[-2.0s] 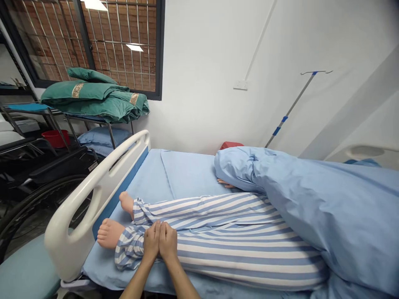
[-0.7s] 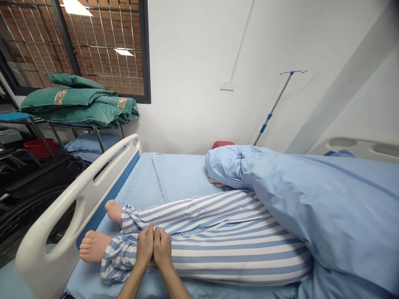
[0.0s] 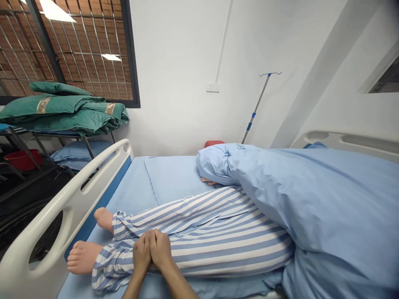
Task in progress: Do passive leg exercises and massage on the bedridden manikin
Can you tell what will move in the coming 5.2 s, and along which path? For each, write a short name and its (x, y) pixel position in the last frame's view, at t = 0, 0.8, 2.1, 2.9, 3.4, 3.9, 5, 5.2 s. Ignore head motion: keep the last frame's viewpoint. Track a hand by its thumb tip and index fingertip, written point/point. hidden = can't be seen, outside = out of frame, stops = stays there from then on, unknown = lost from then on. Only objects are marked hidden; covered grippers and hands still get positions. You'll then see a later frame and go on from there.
manikin's left leg in striped pajamas: (181, 254) (177, 253) (177, 250) (175, 250) (171, 251) (171, 254) (179, 259) (180, 259)
left hand: (149, 234)/(153, 235) (157, 231)/(161, 234) (177, 225)/(180, 238) (187, 225)/(190, 236) (192, 231)/(193, 235) (204, 229)/(205, 233) (222, 229)/(223, 237) (229, 225)/(231, 234)
right hand: (153, 231)/(149, 242) (162, 229)/(159, 240) (183, 227)/(178, 239) (193, 227)/(187, 238) (199, 229)/(195, 238) (210, 224)/(205, 235) (230, 228)/(226, 237) (236, 225)/(232, 236)

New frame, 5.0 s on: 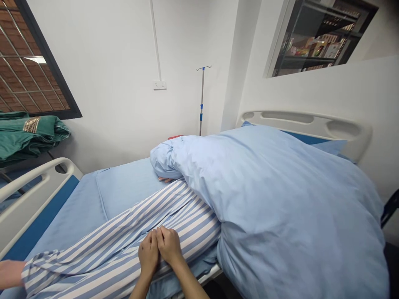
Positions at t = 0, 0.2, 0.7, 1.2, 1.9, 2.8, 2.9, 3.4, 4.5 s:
manikin's left leg in striped pajamas: (123, 278) (123, 278) (125, 276) (131, 270) (137, 266) (136, 269) (136, 269) (136, 269) (127, 273)
left hand: (155, 230)/(159, 237) (161, 223)/(166, 231) (167, 223)/(170, 233) (177, 217)/(181, 225) (189, 211)/(193, 218) (90, 254)/(93, 269) (68, 266)/(69, 283) (60, 279)/(66, 284) (32, 281)/(35, 296)
right hand: (160, 227)/(158, 237) (165, 221)/(163, 234) (174, 218)/(172, 228) (179, 211)/(178, 222) (191, 205)/(191, 215) (194, 206)/(196, 214) (194, 206)/(195, 213) (190, 208)/(193, 214) (44, 283)/outside

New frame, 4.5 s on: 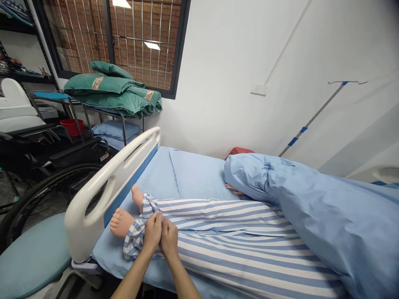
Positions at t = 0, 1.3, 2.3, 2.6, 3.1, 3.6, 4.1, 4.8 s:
manikin's left leg in striped pajamas: (209, 256) (212, 254) (200, 249) (197, 248) stops
left hand: (160, 212)/(159, 223) (173, 220)/(175, 227) (188, 222)/(188, 231) (192, 222)/(191, 231) (201, 225)/(201, 235) (204, 227)/(203, 237) (209, 225)/(208, 236) (218, 227)/(217, 239)
right hand: (165, 219)/(159, 229) (179, 215)/(173, 226) (196, 220)/(190, 229) (200, 224)/(194, 234) (205, 223)/(201, 233) (209, 227)/(202, 234) (216, 225)/(209, 234) (224, 230)/(216, 238)

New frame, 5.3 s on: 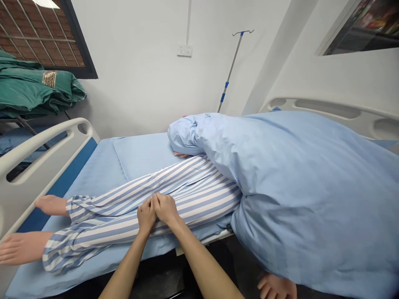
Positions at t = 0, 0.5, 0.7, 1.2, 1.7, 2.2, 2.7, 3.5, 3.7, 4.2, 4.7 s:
manikin's left leg in striped pajamas: (138, 218) (139, 219) (137, 220) (140, 221) (142, 222) (147, 221) (148, 219) (154, 219) (157, 217) (160, 218) (167, 215)
left hand: (154, 199)/(155, 208) (166, 192)/(167, 202) (169, 196)/(171, 203) (175, 190)/(175, 200) (180, 192)/(181, 201) (189, 186)/(191, 195) (192, 188)/(192, 197) (201, 186)/(203, 194) (206, 181)/(207, 190) (211, 182)/(212, 189) (219, 176)/(221, 184)
right hand: (156, 195)/(155, 203) (171, 188)/(171, 199) (173, 187)/(172, 199) (180, 191)/(176, 200) (183, 188)/(181, 196) (195, 183)/(193, 193) (197, 183)/(194, 192) (205, 181)/(202, 189) (210, 179)/(206, 187) (212, 179)/(211, 185) (224, 174)/(220, 183)

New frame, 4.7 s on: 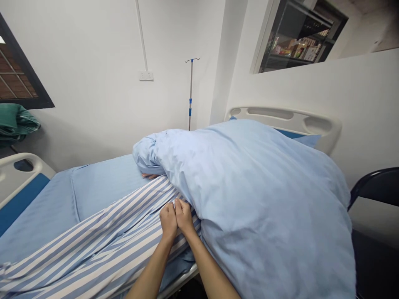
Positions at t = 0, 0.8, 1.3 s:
manikin's left leg in striped pajamas: (105, 274) (86, 291) (86, 291)
left hand: (172, 202)/(175, 212) (118, 230)/(121, 244) outside

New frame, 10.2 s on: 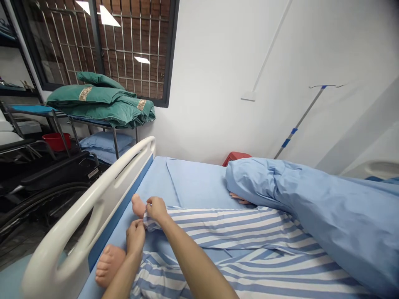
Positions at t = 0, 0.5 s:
manikin's left leg in striped pajamas: (228, 278) (234, 294)
right hand: (150, 205)/(148, 202) outside/(129, 251)

